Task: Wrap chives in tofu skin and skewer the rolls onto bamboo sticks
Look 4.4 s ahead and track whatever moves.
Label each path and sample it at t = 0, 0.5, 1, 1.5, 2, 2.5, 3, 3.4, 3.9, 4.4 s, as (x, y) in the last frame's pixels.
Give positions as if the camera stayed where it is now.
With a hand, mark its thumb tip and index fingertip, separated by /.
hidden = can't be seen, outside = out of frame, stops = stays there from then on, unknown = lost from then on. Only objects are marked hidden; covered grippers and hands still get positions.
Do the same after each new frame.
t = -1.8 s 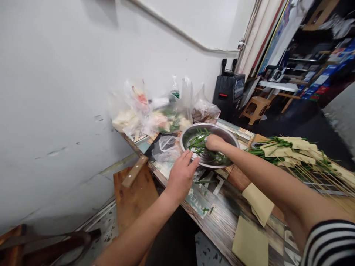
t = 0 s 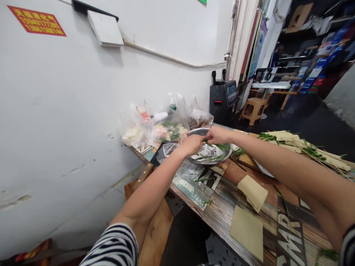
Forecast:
bunch of green chives: (206, 140) (208, 139) (211, 150) (221, 181) (231, 201) (253, 204) (263, 214) (253, 229) (263, 208) (268, 209)
left hand: (204, 142)/(205, 142) (202, 139)/(203, 142) (205, 143)/(207, 145) (218, 178)/(219, 179) (240, 189)/(249, 177) (273, 194)/(269, 201) (292, 223)/(279, 227) (280, 244)/(267, 240) (271, 221)/(269, 216) (271, 210)/(275, 209)
right hand: (209, 141)/(210, 143) (211, 142)/(215, 143) (209, 143)/(213, 146) (214, 171)/(221, 182) (240, 194)/(237, 197) (269, 195)/(260, 188) (280, 219)/(269, 195) (267, 238)/(255, 222) (269, 222)/(261, 201) (274, 217)/(266, 200)

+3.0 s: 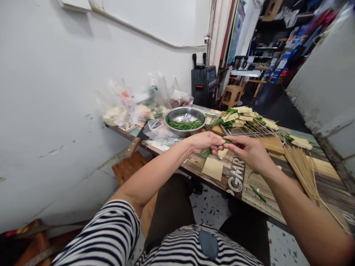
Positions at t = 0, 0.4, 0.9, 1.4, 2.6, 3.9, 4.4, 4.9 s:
bunch of green chives: (217, 146) (212, 156) (220, 146) (223, 147) (221, 151) (222, 156) (218, 166) (215, 172)
left hand: (230, 144)/(224, 148) (224, 156)/(219, 160) (222, 150)/(223, 150) (224, 147)/(228, 148) (186, 111)/(185, 113) (222, 158)/(229, 156) (215, 167)/(218, 167) (210, 173)/(215, 170)
right hand: (225, 145)/(223, 138) (219, 158)/(215, 154) (221, 151)/(220, 144) (224, 149)/(224, 144) (229, 149)/(227, 148) (224, 155)/(226, 155) (221, 169)/(221, 170) (220, 174)/(217, 178)

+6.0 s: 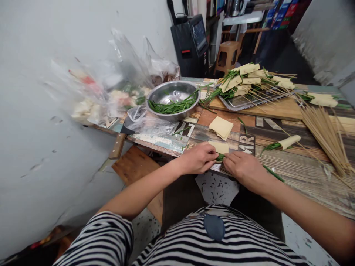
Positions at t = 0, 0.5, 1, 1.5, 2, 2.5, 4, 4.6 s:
bunch of green chives: (220, 158) (221, 156) (221, 156) (221, 156) (222, 146) (228, 137) (171, 89) (171, 84)
left hand: (218, 162)/(217, 160) (220, 159)/(217, 159) (219, 158)/(220, 150) (216, 153)/(217, 152) (216, 143)/(214, 137) (221, 136)/(221, 137) (160, 82)/(164, 81) (166, 82)/(169, 91)
right hand: (225, 162)/(227, 165) (224, 161)/(224, 163) (228, 157)/(222, 154) (224, 156)/(222, 154) (225, 142)/(234, 147) (228, 131)/(237, 139) (174, 89)/(176, 90) (178, 84)/(181, 86)

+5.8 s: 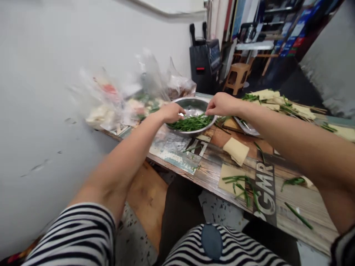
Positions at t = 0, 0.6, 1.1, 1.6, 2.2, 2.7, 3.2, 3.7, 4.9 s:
bunch of green chives: hidden hidden hidden hidden hidden (191, 104) (186, 106) (187, 110) (189, 100)
left hand: (183, 119)/(187, 115) (239, 191)/(233, 181) (233, 163)/(232, 161) (186, 129)/(185, 135) (182, 107)/(183, 103) (192, 95)/(196, 100) (178, 100)/(180, 95) (179, 105)/(182, 103) (182, 95)/(187, 100)
right hand: (208, 118)/(209, 117) (245, 192)/(250, 189) (258, 157)/(257, 160) (198, 110)/(198, 111) (193, 109)/(194, 111) (190, 99)/(192, 100) (194, 105)/(195, 107) (194, 116)/(195, 116) (188, 99)/(190, 100)

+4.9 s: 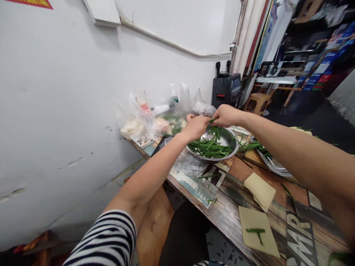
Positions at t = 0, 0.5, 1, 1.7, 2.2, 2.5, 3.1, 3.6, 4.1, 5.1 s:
bunch of green chives: (213, 127) (212, 118) (211, 123) (216, 117) (209, 128) (226, 137) (268, 228) (267, 238) (262, 240) (261, 221)
left hand: (207, 122)/(210, 127) (210, 110)/(216, 107) (217, 107)/(223, 105) (216, 126)/(215, 131) (213, 121)/(213, 116) (230, 133)/(236, 133) (286, 238)/(309, 235) (286, 264)/(298, 256) outside/(289, 214) (252, 228)/(265, 206)
right hand: (212, 126)/(214, 128) (207, 109)/(209, 109) (212, 103)/(213, 106) (219, 104)/(221, 106) (214, 144)/(208, 142) (228, 150)/(229, 139) (288, 236)/(269, 213) (273, 244)/(262, 230) (281, 258)/(268, 243) (279, 227)/(272, 223)

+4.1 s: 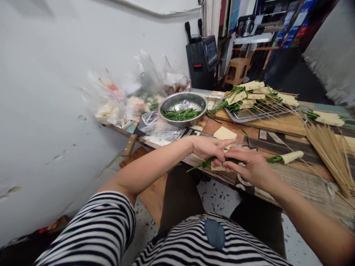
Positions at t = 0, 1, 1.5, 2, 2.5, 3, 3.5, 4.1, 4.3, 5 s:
square tofu skin sheet: (218, 166) (218, 166) (218, 166) (218, 166) (218, 166) (218, 166) (218, 166) (223, 156) (221, 158) (222, 159)
bunch of green chives: (216, 159) (218, 149) (213, 123) (207, 126) (222, 144) (223, 158) (223, 162) (224, 161) (222, 163) hidden
left hand: (226, 166)/(238, 142) (209, 153)/(218, 137) (210, 121)/(208, 131) (205, 117)/(211, 116) (222, 138)/(223, 130) (221, 158)/(221, 158) (220, 169)/(221, 165) (222, 164)/(221, 166) stops
right hand: (225, 162)/(219, 159) (226, 148)/(226, 149) (218, 117)/(218, 119) (208, 139)/(203, 135) (215, 147)/(216, 147) (227, 156)/(227, 157) unknown

